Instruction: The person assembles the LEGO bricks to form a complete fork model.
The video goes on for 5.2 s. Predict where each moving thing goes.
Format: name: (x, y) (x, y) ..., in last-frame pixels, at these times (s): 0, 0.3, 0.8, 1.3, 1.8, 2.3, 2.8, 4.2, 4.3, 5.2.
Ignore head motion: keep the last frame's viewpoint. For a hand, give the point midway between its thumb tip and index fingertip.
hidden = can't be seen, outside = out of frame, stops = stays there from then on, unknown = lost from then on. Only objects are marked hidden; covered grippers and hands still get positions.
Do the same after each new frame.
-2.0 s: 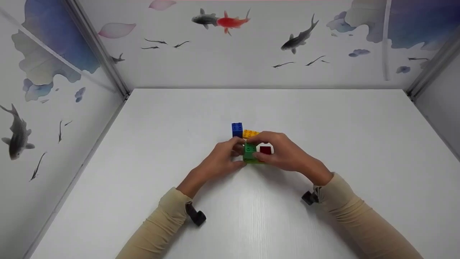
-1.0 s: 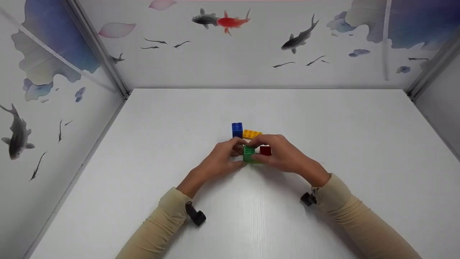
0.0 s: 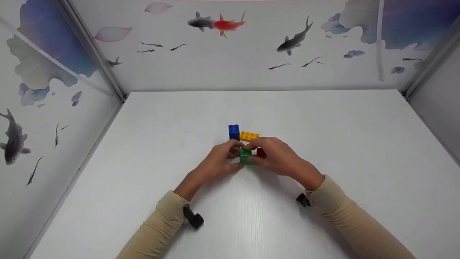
green square LEGO brick: (246, 156) (246, 156) (246, 157) (246, 157) (246, 155) (246, 154) (244, 149) (237, 131) (238, 132) (244, 137)
lime LEGO plate with red and green bricks: (262, 156) (261, 157) (254, 162) (255, 162) (261, 157) (262, 159) (261, 152) (256, 134) (257, 135) (263, 141)
yellow LEGO plate: (249, 137) (249, 137) (249, 137) (249, 137) (249, 137) (249, 137) (249, 137) (256, 148) (258, 151) (260, 158)
left hand: (248, 157) (247, 157) (248, 157) (249, 159) (249, 159) (249, 158) (247, 153) (240, 136) (241, 136) (246, 141)
right hand: (250, 156) (250, 157) (251, 158) (251, 158) (251, 157) (257, 143) (277, 129) (268, 145) (271, 150) (274, 157)

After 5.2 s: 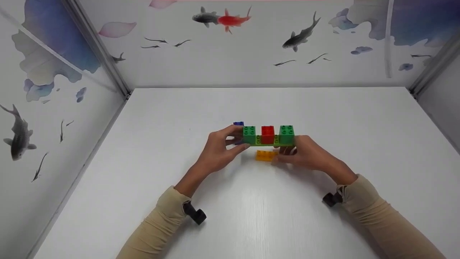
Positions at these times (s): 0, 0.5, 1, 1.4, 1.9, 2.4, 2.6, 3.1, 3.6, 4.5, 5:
green square LEGO brick: (249, 135) (251, 136) (253, 141) (253, 145) (252, 146) (251, 146) (251, 146) (251, 149) stops
lime LEGO plate with red and green bricks: (268, 139) (269, 141) (270, 145) (270, 149) (269, 151) stops
left hand: (251, 139) (253, 140) (254, 144) (253, 147) (253, 148) (252, 149) (251, 149) (252, 151) (252, 151) (253, 156) (253, 155)
right hand: (279, 155) (286, 143) (289, 149) (290, 154) (288, 156) (288, 156) (287, 156) (287, 156) (288, 156) stops

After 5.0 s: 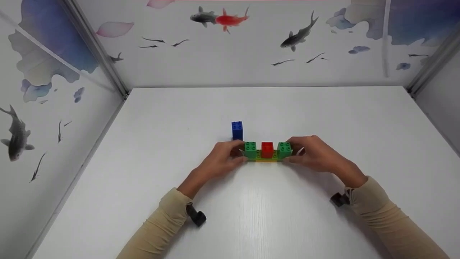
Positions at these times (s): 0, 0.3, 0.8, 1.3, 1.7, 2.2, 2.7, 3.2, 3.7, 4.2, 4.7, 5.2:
green square LEGO brick: (250, 150) (250, 150) (250, 150) (250, 149) (250, 150) (250, 150) (251, 142) (252, 129) (250, 126) (248, 128) stops
lime LEGO plate with red and green bricks: (267, 153) (267, 153) (266, 153) (267, 153) (267, 153) (266, 153) (268, 146) (270, 133) (269, 131) (267, 132) (266, 134) (266, 135)
yellow LEGO plate: (267, 161) (267, 161) (267, 161) (267, 161) (267, 161) (267, 161) (267, 152) (267, 142) (266, 139) (266, 140) (265, 143) (265, 144)
tall blue LEGO block: (237, 131) (237, 131) (237, 131) (237, 131) (236, 133) (236, 135) (237, 137) (249, 146) (263, 151) stops
left hand: (251, 154) (251, 155) (251, 155) (248, 136) (240, 129) (239, 130) (239, 132) (250, 137) (264, 143) (258, 137) (250, 135) (250, 136)
right hand: (289, 157) (289, 157) (288, 157) (288, 157) (287, 157) (287, 156) (289, 149) (292, 138) (290, 134) stops

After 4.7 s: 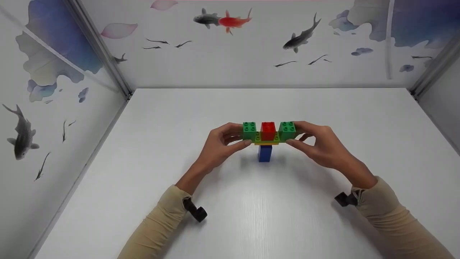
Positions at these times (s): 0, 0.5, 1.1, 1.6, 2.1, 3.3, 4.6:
green square LEGO brick: (249, 131) (249, 132) (249, 133) (249, 132) (250, 133) (249, 134) (249, 119)
yellow LEGO plate: (267, 144) (266, 145) (267, 146) (266, 145) (267, 146) (267, 146) (266, 134)
left hand: (252, 136) (252, 137) (252, 139) (252, 139) (253, 139) (253, 140) (249, 123)

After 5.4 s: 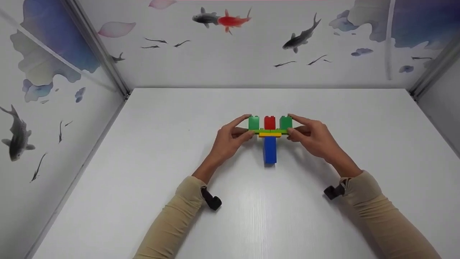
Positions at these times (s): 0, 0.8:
right hand: (290, 125) (287, 135)

